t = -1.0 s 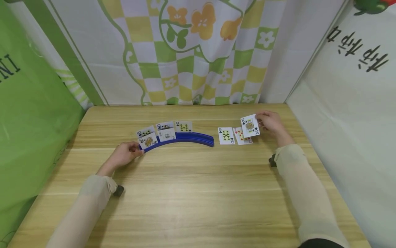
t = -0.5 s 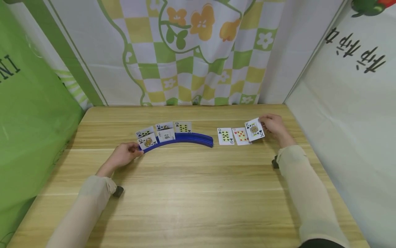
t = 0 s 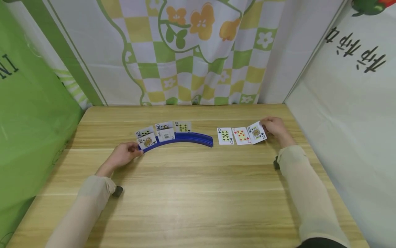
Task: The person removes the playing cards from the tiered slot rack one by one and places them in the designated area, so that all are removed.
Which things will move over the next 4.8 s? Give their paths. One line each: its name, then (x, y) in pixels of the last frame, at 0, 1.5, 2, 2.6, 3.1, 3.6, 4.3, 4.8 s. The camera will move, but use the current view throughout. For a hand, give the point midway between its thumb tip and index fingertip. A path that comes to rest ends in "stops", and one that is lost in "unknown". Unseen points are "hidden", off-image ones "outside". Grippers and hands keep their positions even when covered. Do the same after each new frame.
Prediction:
right hand: (262, 123) (264, 126) (258, 123) (248, 121) (242, 122) (235, 123) (226, 124) (220, 125)

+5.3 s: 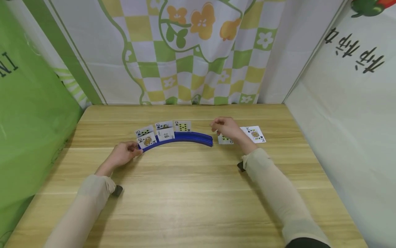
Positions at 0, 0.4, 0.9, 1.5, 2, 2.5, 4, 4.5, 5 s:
nine of spades playing card: (183, 127) (183, 127) (183, 127) (183, 127) (183, 127) (183, 127) (195, 127) (201, 129) (210, 132)
right hand: (214, 125) (210, 125) (204, 125) (198, 124) (194, 124) (193, 124) (204, 119) (211, 121) (220, 124)

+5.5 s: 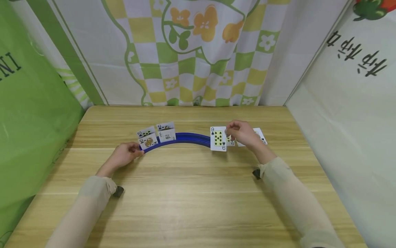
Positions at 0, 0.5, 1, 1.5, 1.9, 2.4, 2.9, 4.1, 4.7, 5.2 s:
nine of spades playing card: (218, 138) (224, 145) (227, 150) (227, 153) (228, 154) (232, 154) stops
right hand: (228, 130) (232, 136) (235, 140) (238, 144) (239, 146) (239, 145) (233, 140) (216, 133) (203, 132) (195, 132)

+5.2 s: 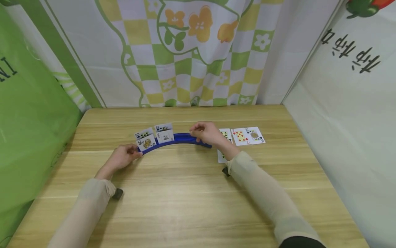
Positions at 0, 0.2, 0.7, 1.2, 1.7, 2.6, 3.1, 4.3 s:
joker playing card: (165, 137) (165, 137) (165, 137) (165, 137) (165, 137) (165, 138) (168, 139) (182, 141)
right hand: (193, 132) (191, 132) (186, 133) (182, 133) (179, 132) (175, 133) (177, 131) (189, 130)

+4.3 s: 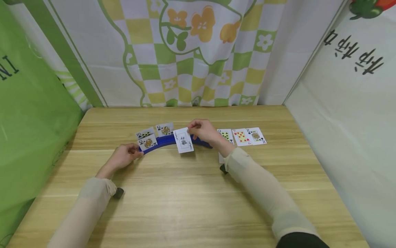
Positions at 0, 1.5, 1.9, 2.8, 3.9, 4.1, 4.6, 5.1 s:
joker playing card: (183, 141) (207, 142) (214, 142) (230, 145) (244, 153) (244, 155) stops
right hand: (190, 130) (215, 131) (222, 132) (241, 135) (252, 143) stops

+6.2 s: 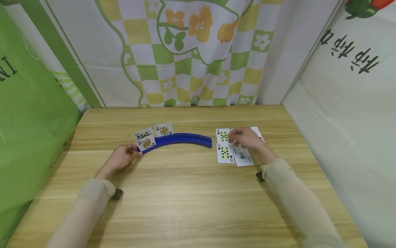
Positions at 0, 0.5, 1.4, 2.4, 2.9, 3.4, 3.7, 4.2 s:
right hand: (232, 136) (224, 133) (208, 131) (195, 129) (189, 127) (183, 126) (179, 125) (175, 125)

